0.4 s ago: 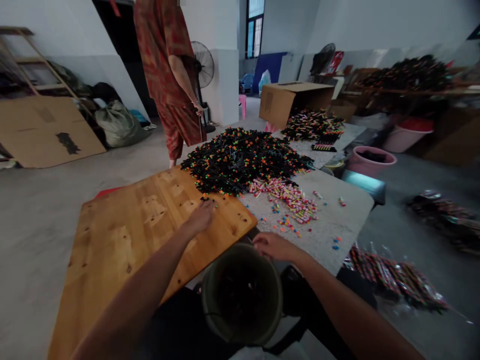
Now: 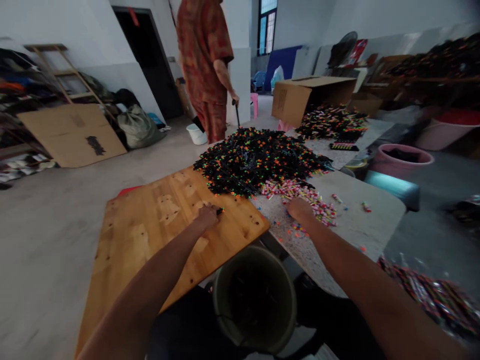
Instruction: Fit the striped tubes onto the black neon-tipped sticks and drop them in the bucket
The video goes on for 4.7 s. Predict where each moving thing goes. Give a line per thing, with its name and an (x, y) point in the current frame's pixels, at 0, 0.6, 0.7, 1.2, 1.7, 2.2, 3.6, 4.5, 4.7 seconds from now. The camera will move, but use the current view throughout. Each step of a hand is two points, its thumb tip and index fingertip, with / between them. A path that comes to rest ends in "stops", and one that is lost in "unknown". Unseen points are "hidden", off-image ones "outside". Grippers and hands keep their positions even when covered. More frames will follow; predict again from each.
black neon-tipped stick: (217, 211) (217, 220) (217, 222) (222, 223) (231, 226) hidden hidden hidden hidden
black neon-tipped stick: hidden hidden hidden hidden hidden hidden (198, 246) (244, 244) (240, 243)
left hand: (218, 217)/(218, 213) (218, 212)/(218, 219) (221, 213)/(221, 222) (227, 215)/(227, 226) (234, 221)/(239, 233) (239, 191)/(236, 185) (195, 255)/(199, 245) (246, 254)/(249, 242) (248, 249)/(249, 244)
right hand: (289, 205)/(291, 205) (241, 240)/(242, 241) (238, 241)/(239, 242) (239, 240)/(240, 242) (244, 248)/(245, 249) (285, 218)/(283, 220) (268, 205)/(271, 204) (254, 246)/(254, 246) (253, 250)/(247, 246)

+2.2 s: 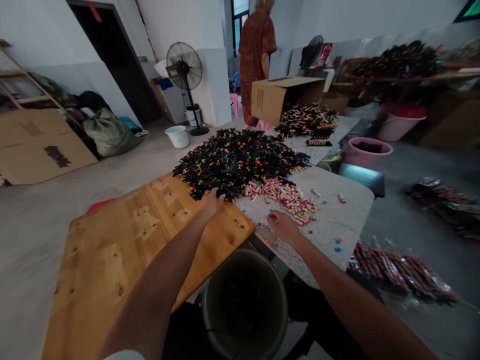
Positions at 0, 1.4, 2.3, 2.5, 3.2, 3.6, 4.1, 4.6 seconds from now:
black neon-tipped stick: hidden (178, 262) (226, 255) (222, 254) (227, 260) (228, 263) (230, 275) hidden
striped tube: hidden hidden (242, 252) (235, 257) (244, 256) (243, 259) (241, 268) hidden
black neon-tipped stick: hidden (180, 254) (168, 261) (168, 261) (168, 261) (168, 261) (168, 261) (184, 249)
left hand: (222, 196)/(219, 189) (175, 273)/(180, 261) (228, 266)/(231, 251) (230, 261)/(231, 253) (233, 265)/(241, 255) (235, 264)/(242, 264) (239, 278)/(244, 280) (191, 249)/(189, 245)
right hand: (269, 219)/(267, 221) (253, 207)/(255, 206) (236, 256)/(237, 256) (235, 260)/(230, 256) (245, 261)/(238, 256) (243, 260)/(244, 267) (241, 263)/(242, 270) (285, 211)/(282, 212)

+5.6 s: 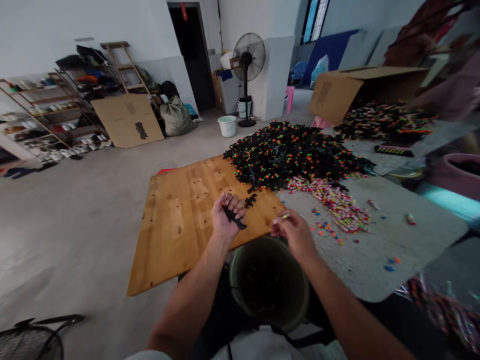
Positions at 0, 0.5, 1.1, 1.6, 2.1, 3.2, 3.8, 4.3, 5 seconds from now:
black neon-tipped stick: (233, 216) (238, 220) (240, 221) (242, 221) (252, 222) hidden hidden hidden hidden
striped tube: (282, 218) (261, 235) (262, 239) (262, 236) (265, 239) hidden hidden hidden hidden
black neon-tipped stick: (251, 200) (251, 200) (251, 200) (251, 200) (251, 200) (250, 209) (273, 215) (275, 221) hidden
left hand: (225, 193)/(225, 207) (227, 193)/(229, 209) (229, 192)/(231, 210) (232, 197)/(234, 212) (242, 202)/(246, 214) (252, 217)/(251, 208) (282, 218)/(286, 214) (286, 223)/(292, 223) (264, 216)/(265, 218)
right hand: (276, 219)/(279, 218) (260, 234)/(259, 232) (263, 236)/(260, 235) (263, 234)/(261, 237) (267, 239)/(265, 242) unknown

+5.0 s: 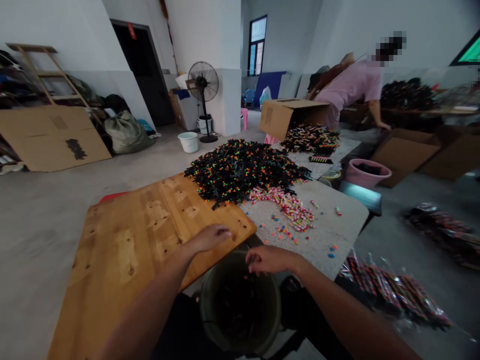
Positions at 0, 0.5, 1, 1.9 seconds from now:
black neon-tipped stick: hidden hidden (203, 219) (217, 219)
left hand: (228, 233)/(230, 235) (219, 205)/(216, 200) (215, 210)/(214, 209) (229, 214)/(228, 229)
right hand: (250, 268)/(246, 266) (291, 208)/(290, 205) (275, 215)/(270, 216) (236, 240)/(237, 238)

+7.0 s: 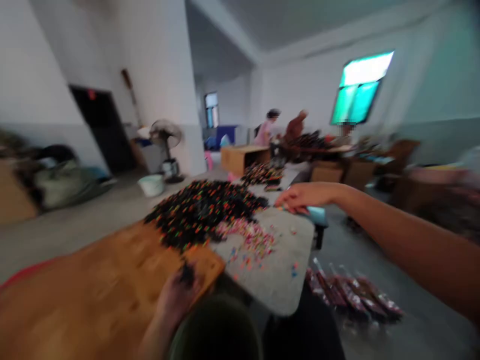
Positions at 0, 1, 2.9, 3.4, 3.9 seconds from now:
black neon-tipped stick: (186, 273) (208, 282) hidden hidden hidden
left hand: (192, 254)/(198, 251) (219, 283)/(222, 281) unknown
right hand: (287, 207)/(278, 206) (224, 261)/(228, 258) (251, 285)/(254, 289) (278, 264)/(277, 264) (276, 265)/(274, 268)

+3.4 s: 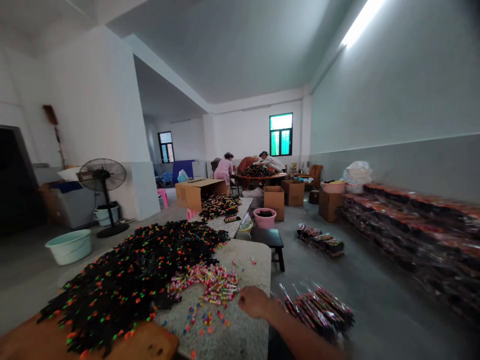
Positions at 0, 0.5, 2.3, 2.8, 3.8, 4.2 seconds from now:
right hand: (242, 313)/(241, 314) (242, 316)/(241, 321) outside outside outside outside

